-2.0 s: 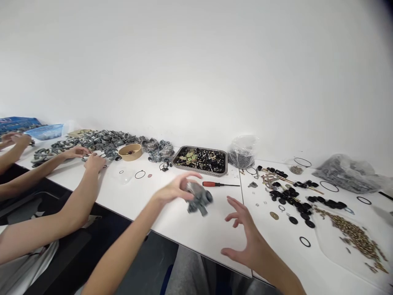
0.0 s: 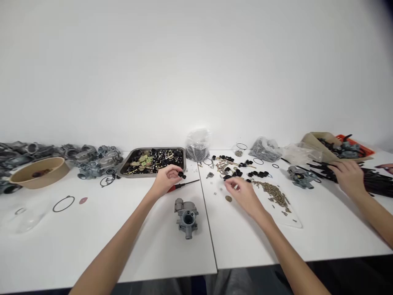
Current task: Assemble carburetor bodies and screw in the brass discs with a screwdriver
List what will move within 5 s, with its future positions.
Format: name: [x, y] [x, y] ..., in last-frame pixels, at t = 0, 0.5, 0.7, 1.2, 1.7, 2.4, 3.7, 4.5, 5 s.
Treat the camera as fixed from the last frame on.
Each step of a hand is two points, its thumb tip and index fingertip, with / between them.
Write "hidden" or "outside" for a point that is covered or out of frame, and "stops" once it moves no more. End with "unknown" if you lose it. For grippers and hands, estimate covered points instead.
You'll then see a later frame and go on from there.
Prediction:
brass shaft with black lever: [182, 175] [179, 175] [178, 177] [181, 178] [185, 180] [164, 208] [177, 219] stops
left hand: [184, 178]/[182, 173] [180, 179]/[178, 176] [179, 180]/[179, 174] [180, 181]/[181, 172] [185, 183]/[185, 173] [164, 204]/[162, 208] [175, 219]/[179, 221] [174, 221]/[173, 219] [175, 219]/[179, 220]
right hand: [226, 183]/[225, 186] [212, 168]/[216, 167] [213, 168]/[217, 167] [216, 159]/[214, 157] [184, 177]/[181, 171] [185, 243]/[191, 201] [187, 238]/[191, 200] stops

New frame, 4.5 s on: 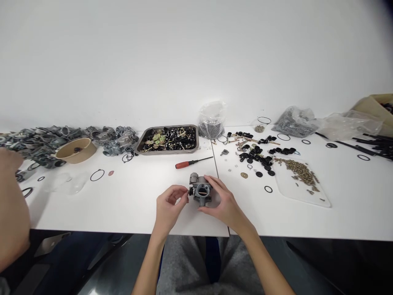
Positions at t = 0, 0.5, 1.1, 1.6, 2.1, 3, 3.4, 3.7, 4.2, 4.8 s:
red-handled screwdriver: [192, 162] [192, 162] [192, 162] [196, 164] [192, 160] [192, 161] [191, 161] [189, 160] [189, 154] [190, 158]
small brass screw: hidden hidden hidden hidden hidden hidden hidden [276, 160] [215, 163] [214, 167]
left hand: [188, 193]/[187, 191] [188, 192]/[192, 193] [182, 168]/[182, 164] [189, 166]/[187, 166] [188, 164]/[184, 166] [187, 165]/[186, 166] [187, 165]/[187, 166] [183, 164]/[182, 164] [184, 146]/[180, 154] [186, 148]/[181, 156]
right hand: [200, 207]/[204, 175] [201, 207]/[205, 175] [226, 193]/[225, 175] [281, 183]/[278, 181] [244, 173]/[246, 174] [278, 163]/[276, 165] [277, 163]/[273, 164] [279, 163]/[277, 164] [217, 166]/[216, 159] [215, 169]/[216, 161]

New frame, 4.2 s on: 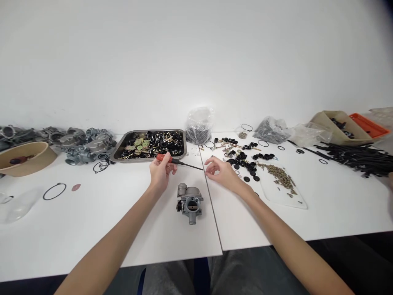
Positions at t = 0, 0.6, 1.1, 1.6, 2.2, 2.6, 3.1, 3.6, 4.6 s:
red-handled screwdriver: [177, 161] [178, 165] [179, 165] [180, 165] [182, 164] [183, 165] [176, 161] [165, 155] [161, 153]
round brass disc: [232, 181] [232, 181] [232, 181] [232, 181] [232, 181] [232, 181] [232, 181] [229, 180] [219, 181]
small brass screw: [204, 170] [203, 174] [204, 177] [204, 176] [206, 177] [206, 178] [202, 174] [193, 166] [190, 162]
left hand: [172, 152]/[167, 160] [174, 155]/[167, 163] [176, 155]/[169, 162] [177, 155]/[170, 162] [181, 155]/[176, 160] [181, 156]/[178, 160] [171, 149]/[167, 157] [157, 143]/[153, 153] [153, 140]/[148, 152]
right hand: [207, 173]/[206, 166] [205, 176]/[205, 168] [205, 179]/[202, 170] [204, 178]/[202, 168] [207, 179]/[198, 166] [208, 179]/[199, 164] [222, 167]/[221, 166] [233, 182]/[232, 181] [221, 184]/[219, 185]

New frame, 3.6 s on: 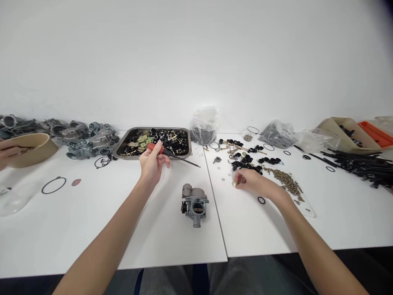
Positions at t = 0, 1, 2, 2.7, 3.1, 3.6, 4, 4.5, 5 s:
red-handled screwdriver: [171, 154] [167, 152] [167, 152] [167, 152] [167, 149] [184, 144] [184, 147] [186, 152] [194, 161]
round brass disc: [235, 184] [225, 184] [198, 207] stops
small brass screw: [200, 167] [196, 163] [196, 164] [196, 165] [199, 170] [208, 183] [205, 186] [198, 188] [195, 179]
left hand: [164, 142]/[158, 151] [159, 138]/[153, 150] [158, 138]/[153, 149] [158, 137]/[154, 148] [161, 130]/[160, 141] [182, 121]/[183, 131] [185, 127]/[185, 137] [193, 134]/[188, 147] [202, 134]/[195, 156]
right hand: [238, 186]/[237, 185] [227, 188]/[225, 189] [198, 203]/[196, 208] [197, 203]/[195, 190] [214, 226]/[188, 195] [203, 228]/[183, 205] stops

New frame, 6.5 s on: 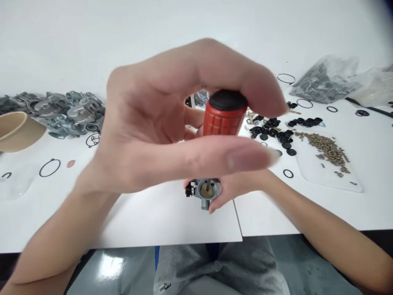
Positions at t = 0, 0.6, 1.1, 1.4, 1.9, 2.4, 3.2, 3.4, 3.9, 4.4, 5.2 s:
red-handled screwdriver: hidden hidden [229, 153] hidden hidden [222, 152] [222, 149] hidden hidden hidden hidden
right hand: [212, 215]/[184, 189] [212, 216]/[184, 188] [257, 124]/[228, 63] unknown

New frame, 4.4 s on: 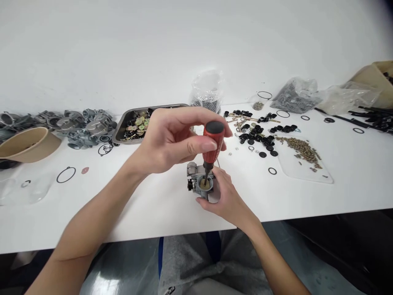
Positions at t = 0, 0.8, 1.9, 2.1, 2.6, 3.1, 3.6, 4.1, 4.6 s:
red-handled screwdriver: [211, 156] [214, 161] [207, 151] [227, 167] [210, 150] [236, 178] [220, 149] [216, 157] [229, 165]
gray metal carburetor body: [202, 181] [202, 182] [202, 181] [203, 182] [203, 184] [205, 190] [206, 196] [205, 197] hidden
left hand: [220, 150]/[230, 136] [220, 155]/[239, 147] [238, 151]/[218, 146] [247, 191]/[254, 169] [244, 171]/[239, 138] [249, 196]/[255, 178] [240, 162]/[257, 153] [244, 194]/[236, 154] [264, 188]/[261, 173]

